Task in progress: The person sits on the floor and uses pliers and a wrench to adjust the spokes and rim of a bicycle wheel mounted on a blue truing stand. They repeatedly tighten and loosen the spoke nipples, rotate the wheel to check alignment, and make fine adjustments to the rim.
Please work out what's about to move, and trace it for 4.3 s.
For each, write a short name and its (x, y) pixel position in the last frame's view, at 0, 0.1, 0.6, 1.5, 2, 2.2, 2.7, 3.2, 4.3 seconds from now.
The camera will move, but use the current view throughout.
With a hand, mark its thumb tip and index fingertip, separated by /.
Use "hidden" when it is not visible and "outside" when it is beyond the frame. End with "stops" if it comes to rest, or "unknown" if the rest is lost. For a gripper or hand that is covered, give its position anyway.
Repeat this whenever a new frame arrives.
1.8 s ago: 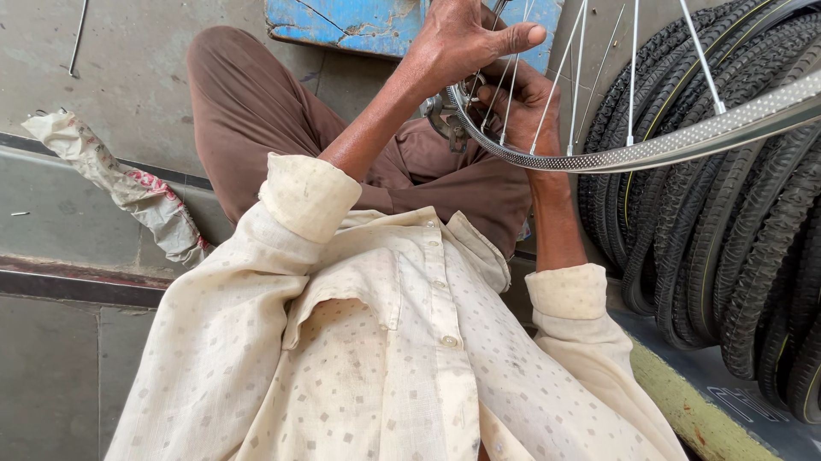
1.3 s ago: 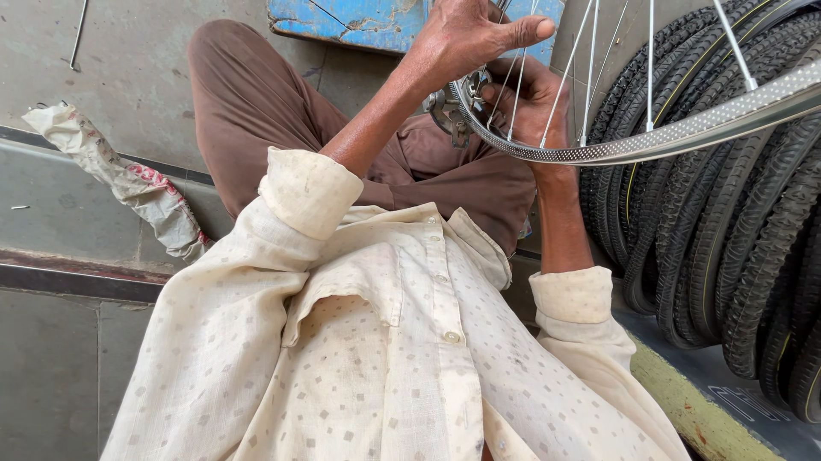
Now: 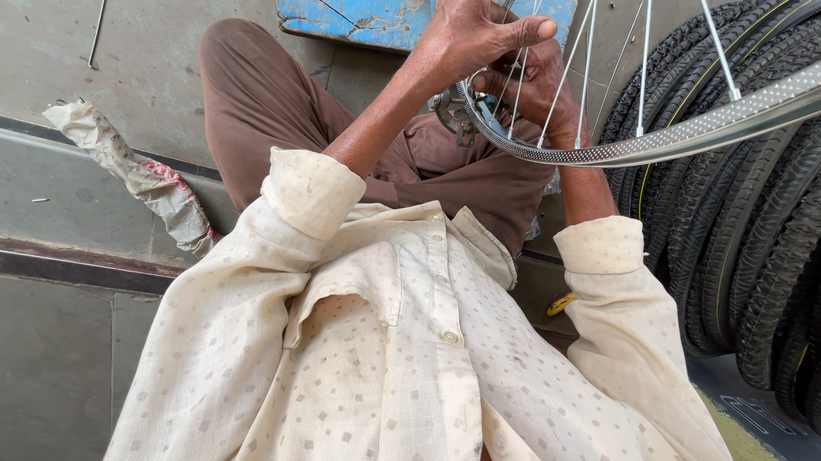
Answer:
spoked bicycle wheel: (622, 51) (621, 51) (619, 56) hidden hidden (616, 57) (609, 48) (620, 18) (607, 38)
round metal spoke key: (478, 85) (477, 85) (485, 90) (509, 90) (489, 89) (486, 92) hidden hidden (527, 86)
left hand: (541, 34)/(517, 6) (541, 36)/outside (540, 30)/(511, 31) unknown
right hand: (473, 85)/(477, 66) (470, 81)/(477, 72) (477, 101)/(485, 83) (516, 88)/(529, 67) (498, 91)/(507, 76) (488, 91)/(497, 77) (498, 93)/(495, 75) (509, 85)/(501, 68) (534, 94)/(545, 70)

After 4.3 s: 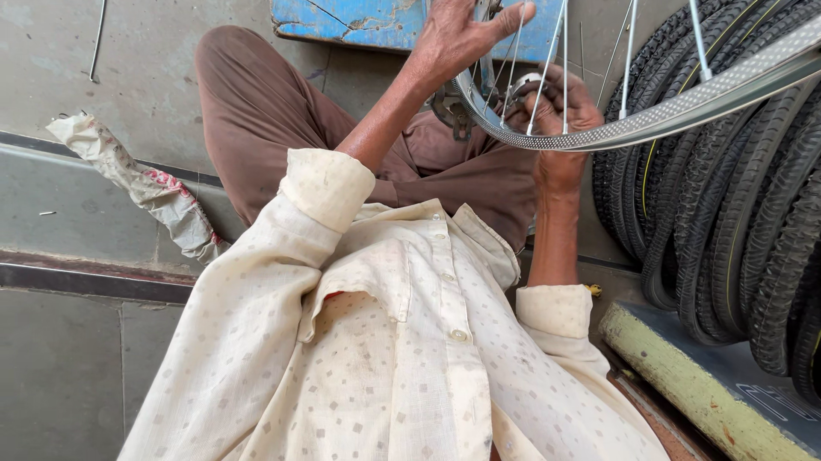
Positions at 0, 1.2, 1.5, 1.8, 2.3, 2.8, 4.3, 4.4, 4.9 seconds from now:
spoked bicycle wheel: (603, 45) (610, 17) outside outside outside outside outside outside outside
round metal spoke key: (526, 92) (494, 102) (493, 107) (496, 99) (502, 85) (507, 70) hidden hidden hidden
left hand: (528, 22)/outside (500, 74)/(495, 68) (506, 81)/(493, 78) (515, 88)/(503, 80) (509, 106)/(493, 81) outside outside outside outside
right hand: (533, 99)/(542, 76) (502, 91)/(504, 77) (512, 94)/(495, 86) (513, 95)/(501, 89) (510, 128)/(512, 98) (525, 61)/(523, 46) outside outside outside

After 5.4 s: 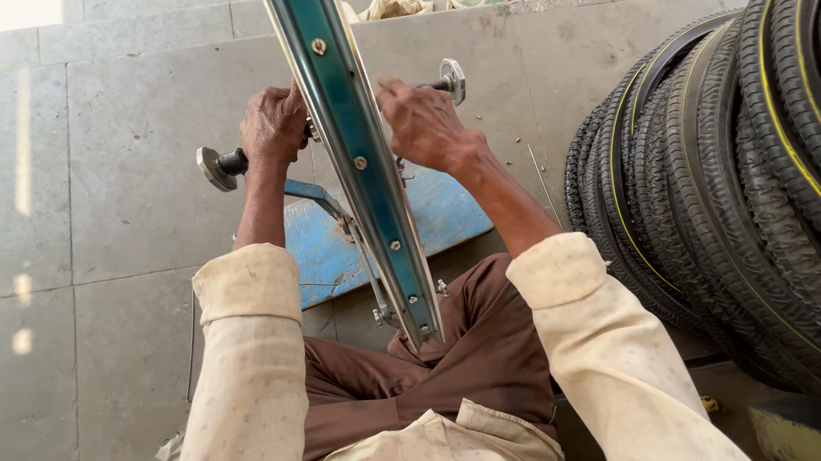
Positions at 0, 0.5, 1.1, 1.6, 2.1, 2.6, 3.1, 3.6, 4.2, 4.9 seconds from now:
spoked bicycle wheel: (353, 128) (325, 128) (325, 129) (332, 126) (339, 124) (329, 126) (331, 124) (336, 120) (341, 121) (324, 125)
left hand: (306, 68)/(306, 127) (279, 104)/(273, 108) (260, 103)/(274, 117) (272, 101)/(279, 115) (284, 98)/(280, 104) (276, 109)/(274, 111) (277, 115)/(275, 111) (277, 115)/(279, 111) (295, 95)/(291, 105) (278, 102)/(279, 115)
right hand: (402, 119)/(385, 94) (403, 100)/(374, 93) (394, 99)/(377, 90) (403, 91)/(374, 82) (397, 96)/(389, 99) (423, 106)/(409, 96) (412, 88)/(382, 72) (406, 85)/(381, 74) (391, 106)/(390, 100) (455, 190)/(450, 198)

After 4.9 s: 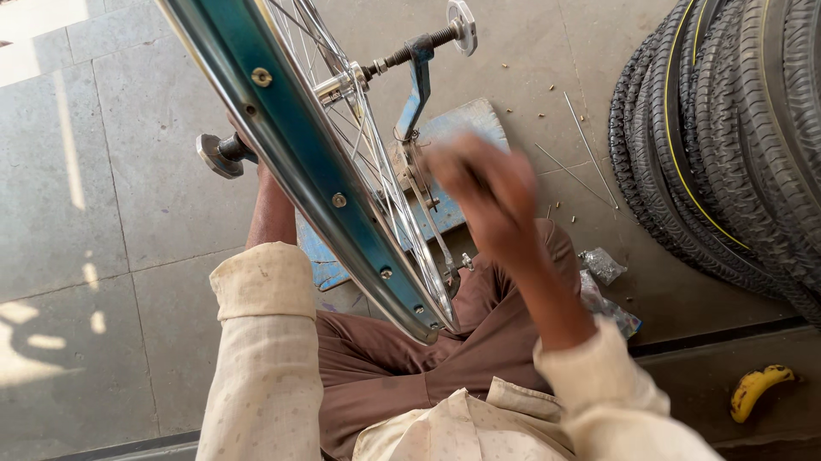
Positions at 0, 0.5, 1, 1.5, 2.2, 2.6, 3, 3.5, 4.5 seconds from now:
spoked bicycle wheel: (323, 100) (323, 106) (322, 106) (300, 108) (310, 114) (315, 107) (388, 66) (429, 50) (508, 32)
large open-ended wrench: hidden hidden hidden hidden hidden hidden hidden (320, 157) (363, 165)
left hand: (272, 82)/(277, 95) (270, 70)/(272, 87) (271, 56)/(271, 75) (262, 48)/(261, 67) (261, 51)/(261, 65) (266, 71)/(266, 72) (297, 34)/(298, 49) (304, 177)/(298, 168) (353, 166)/(340, 148)
right hand: (436, 162)/(434, 170) (423, 308)/(431, 266) (420, 306)/(427, 267) (521, 245)/(518, 234) (622, 250)/(634, 240) (517, 144)/(512, 139) (576, 186)/(551, 147) (653, 72)/(655, 14) outside

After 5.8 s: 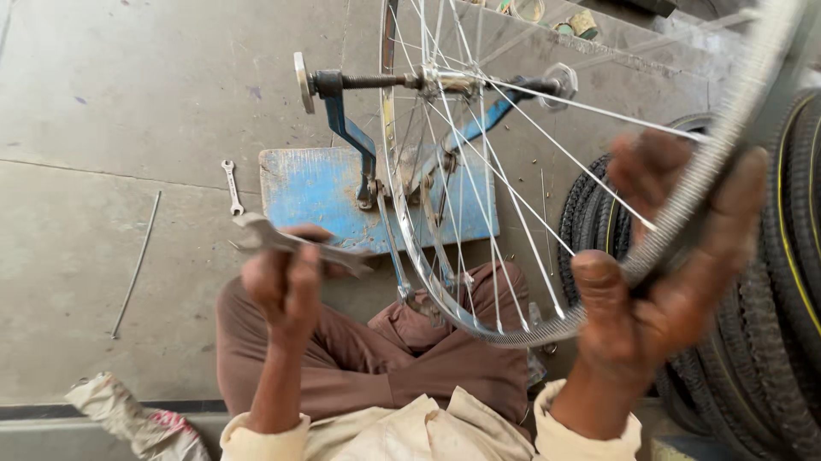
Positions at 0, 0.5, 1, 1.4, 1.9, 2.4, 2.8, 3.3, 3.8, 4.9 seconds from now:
spoked bicycle wheel: (494, 90) (477, 86) (475, 83) (488, 101) (332, 86) (344, 128) (358, 131) (329, 102) hidden (465, 94)
large open-ended wrench: (301, 246) (520, 331) (505, 235) (498, 195) (494, 165) (407, 61) (398, 57) (493, 179) (738, 274) (600, 353)
steel pliers: hidden hidden hidden hidden (427, 39) (427, 39) (416, 38) (491, 181) (710, 273) (315, 238)
left hand: (309, 247)/(320, 237) (539, 373)/(544, 342) (281, 176)/(279, 161) (425, 63)/(450, 20) (340, 25)/(339, 52) (365, 56)/(345, 80) (368, 54)/(355, 78) (366, 41)/(359, 42) unknown
right hand: (591, 266)/(749, 184) (534, 359)/(566, 319) (670, 222)/(696, 182) (679, 151)/(681, 117) (497, 173)/(496, 166) (412, 68)/(408, 58) (405, 67)/(404, 44) (496, 183)/(484, 184) (695, 341)/(694, 287) (585, 383)/(577, 332)

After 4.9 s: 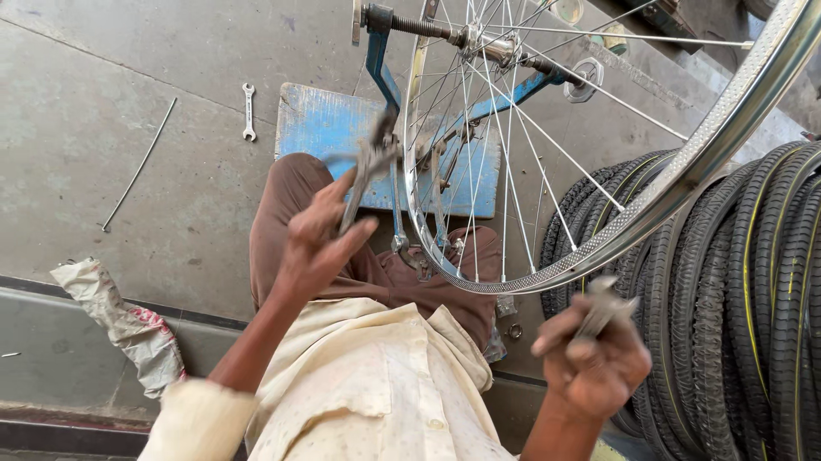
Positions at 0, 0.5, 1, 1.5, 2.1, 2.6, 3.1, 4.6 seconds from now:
large open-ended wrench: (597, 320) (557, 241) (521, 246) (521, 248) (528, 215) (523, 170) (516, 134) (520, 149)
steel pliers: (368, 166) (441, 120) (381, 82) (438, 94) (445, 86) (428, 88) (413, 90) (420, 94)
left hand: (370, 225)/(353, 218) (425, 200)/(446, 174) (404, 136)/(426, 124) (439, 117)/(427, 136) (433, 121)/(418, 98) (394, 131)/(391, 116) (374, 148)/(374, 133) (387, 146)/(387, 136)
right hand: (581, 341)/(582, 297) (541, 261)/(543, 239) (515, 259)/(513, 246) (517, 264)/(515, 251) (531, 243)/(526, 225) (520, 192)/(515, 165) (518, 154)/(510, 136) (526, 179)/(529, 164)

